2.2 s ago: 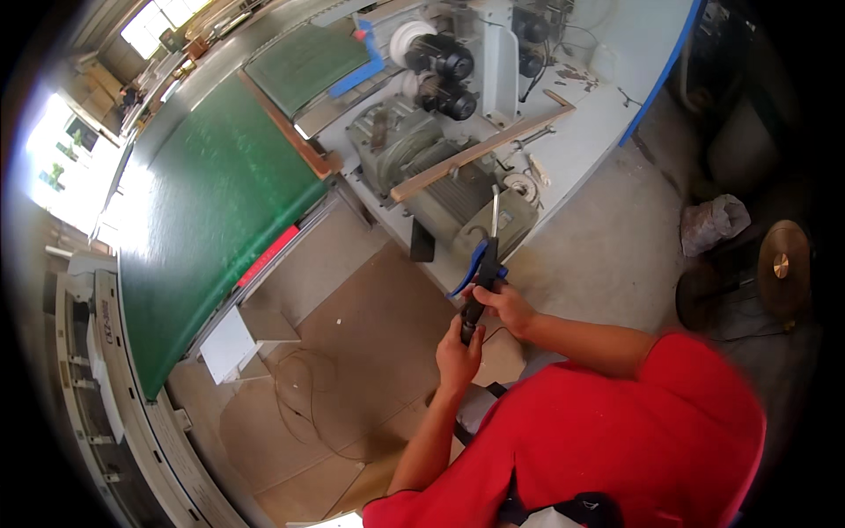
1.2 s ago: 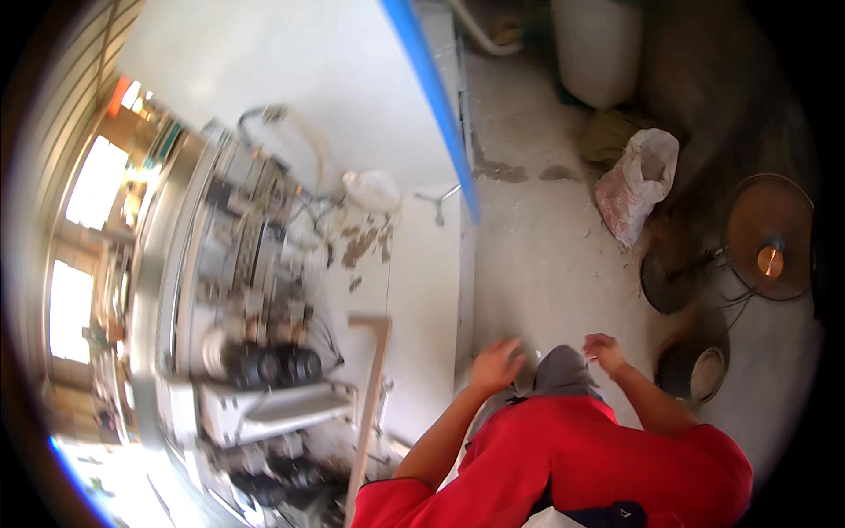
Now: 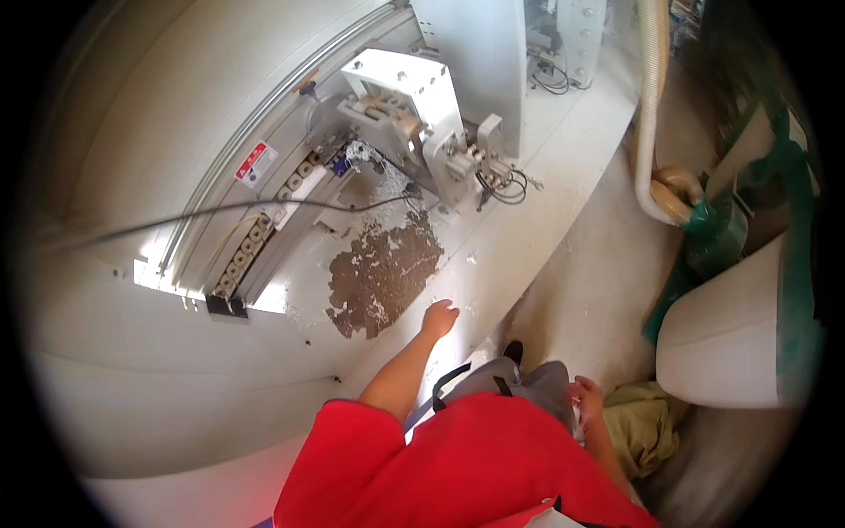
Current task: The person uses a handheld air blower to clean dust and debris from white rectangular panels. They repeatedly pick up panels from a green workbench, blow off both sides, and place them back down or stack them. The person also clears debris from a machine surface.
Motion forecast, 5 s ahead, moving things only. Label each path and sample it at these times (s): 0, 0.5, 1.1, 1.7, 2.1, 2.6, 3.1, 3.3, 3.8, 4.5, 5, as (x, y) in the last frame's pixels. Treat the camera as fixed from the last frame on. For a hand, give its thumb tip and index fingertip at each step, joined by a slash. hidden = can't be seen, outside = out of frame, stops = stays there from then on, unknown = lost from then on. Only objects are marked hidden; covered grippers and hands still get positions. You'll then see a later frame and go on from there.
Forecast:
clump of white shavings: hidden (435, 102) hidden hidden hidden hidden hidden hidden hidden (505, 260) (410, 321)
left hand: (456, 312)/(450, 305) (443, 402)/(446, 403) (491, 375)/(480, 384) (455, 362)/(447, 368) (463, 355)/(456, 361) (465, 365)/(458, 370) (426, 287)/(422, 291) (380, 193)/(376, 193) (368, 150)/(358, 153) (461, 314)/(466, 322) (430, 322)/(423, 325)
right hand: (576, 380)/(575, 375) (480, 131)/(479, 113) (423, 127)/(415, 117) (424, 123)/(421, 117) (460, 135)/(461, 130) (426, 123)/(423, 122) (521, 178)/(516, 163) (538, 179)/(534, 166) (580, 196)/(576, 187) (516, 261)/(514, 255) (391, 236)/(401, 225)

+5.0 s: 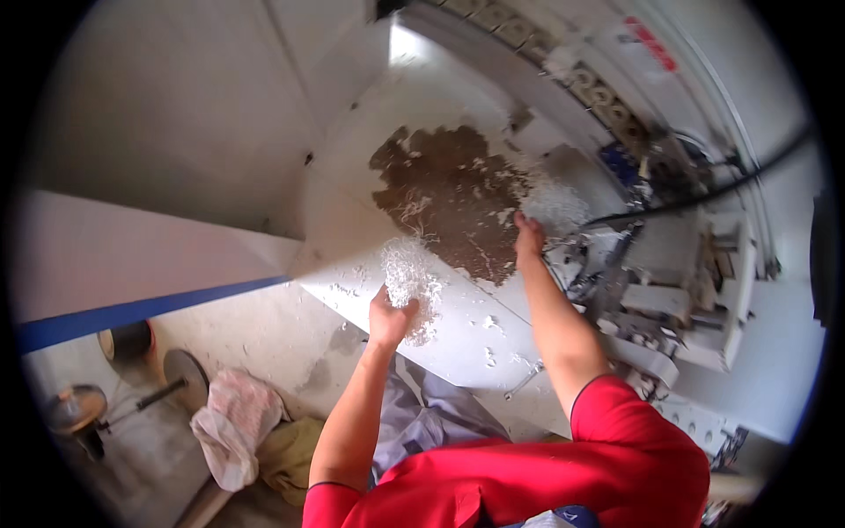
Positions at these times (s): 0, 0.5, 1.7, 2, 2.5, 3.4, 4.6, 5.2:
clump of white shavings: (409, 275) (368, 277) (212, 463) hidden hidden hidden hidden hidden
pair of narrow white panels: hidden hidden hidden hidden (61, 93) (61, 93) (61, 93) (69, 77)
left hand: (412, 303)/(406, 287) (395, 296)/(350, 281) (222, 475)/(218, 475) (259, 459)/(263, 459) (126, 330)/(131, 330) (55, 132)/(56, 133) unknown
right hand: (514, 211)/(525, 219) (521, 164)/(538, 157) (238, 360)/(244, 353) (233, 281)/(235, 283) (86, 222)/(91, 217) (84, 89)/(87, 87) (80, 64)/(82, 64) (72, 75)/(77, 73)

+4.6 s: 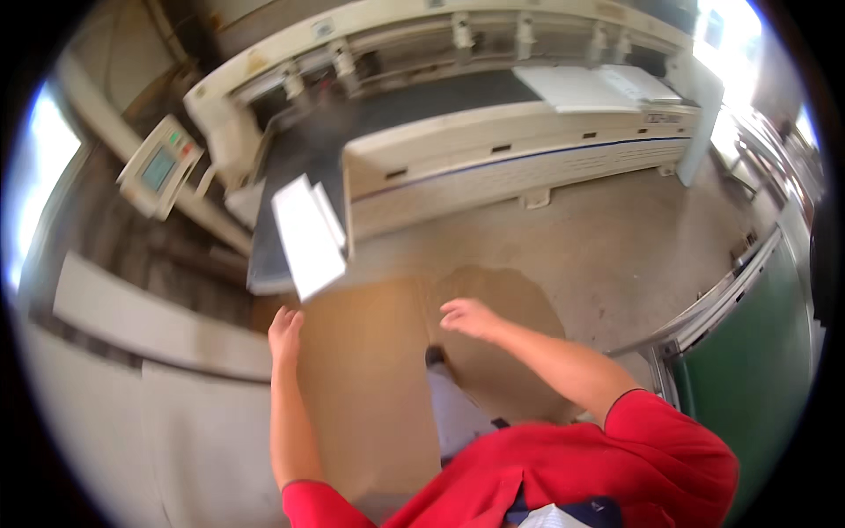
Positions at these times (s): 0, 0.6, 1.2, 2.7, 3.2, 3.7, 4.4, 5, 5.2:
pair of narrow white panels: (309, 235) (351, 208) (549, 105) (608, 132) (631, 158) (703, 187) (747, 157) (757, 144) (763, 145)
stack of large white panels: (570, 88) (570, 88) (570, 88) (584, 108) (605, 132) (681, 163) (731, 143) (746, 133) (755, 138)
left hand: (303, 322)/(294, 314) (358, 244)/(330, 239) (531, 115)/(522, 117) (528, 108)/(516, 112) (553, 133)/(547, 138) (632, 151)/(628, 161) (709, 127)/(703, 132) (730, 124)/(725, 127) (742, 125)/(738, 128)
right hand: (448, 323)/(447, 311) (366, 219)/(383, 219) (551, 129)/(554, 133) (620, 133)/(619, 141) (642, 158)/(645, 169) (716, 191)/(719, 205) (752, 169)/(750, 176) (761, 155)/(764, 161) (766, 158)/(769, 164)

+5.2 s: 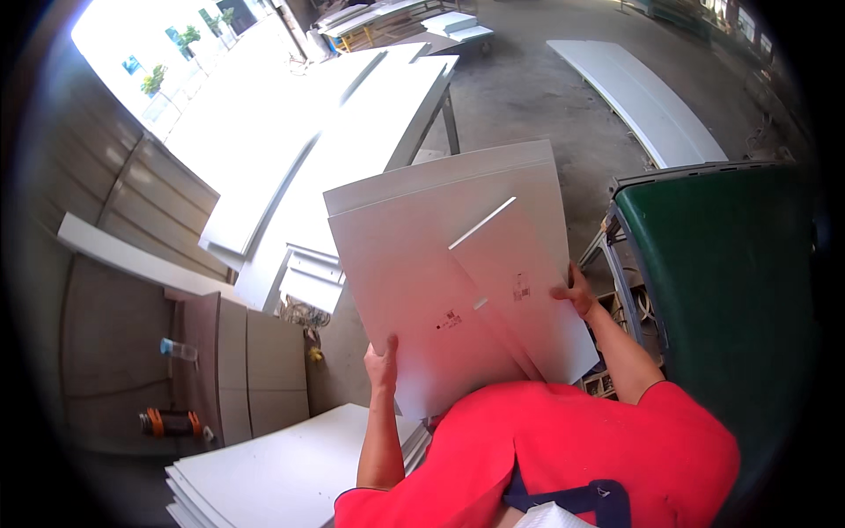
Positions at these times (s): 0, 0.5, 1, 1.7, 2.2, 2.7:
pair of narrow white panels: (520, 296) (524, 122) (535, 57) (502, 24) (482, 19) (467, 21)
stack of large white panels: (456, 277) (488, 88) (503, 33) (479, 11) (461, 6) (448, 11)
left hand: (393, 336)/(390, 334) (442, 113)/(438, 126) (477, 44)/(473, 54) (464, 33)/(463, 41) (447, 20)/(445, 26) (439, 27)/(439, 33)
right hand: (554, 294)/(556, 259) (543, 125)/(543, 131) (552, 63)/(550, 68) (507, 20)/(509, 24) (488, 18)/(487, 24) (468, 17)/(471, 23)

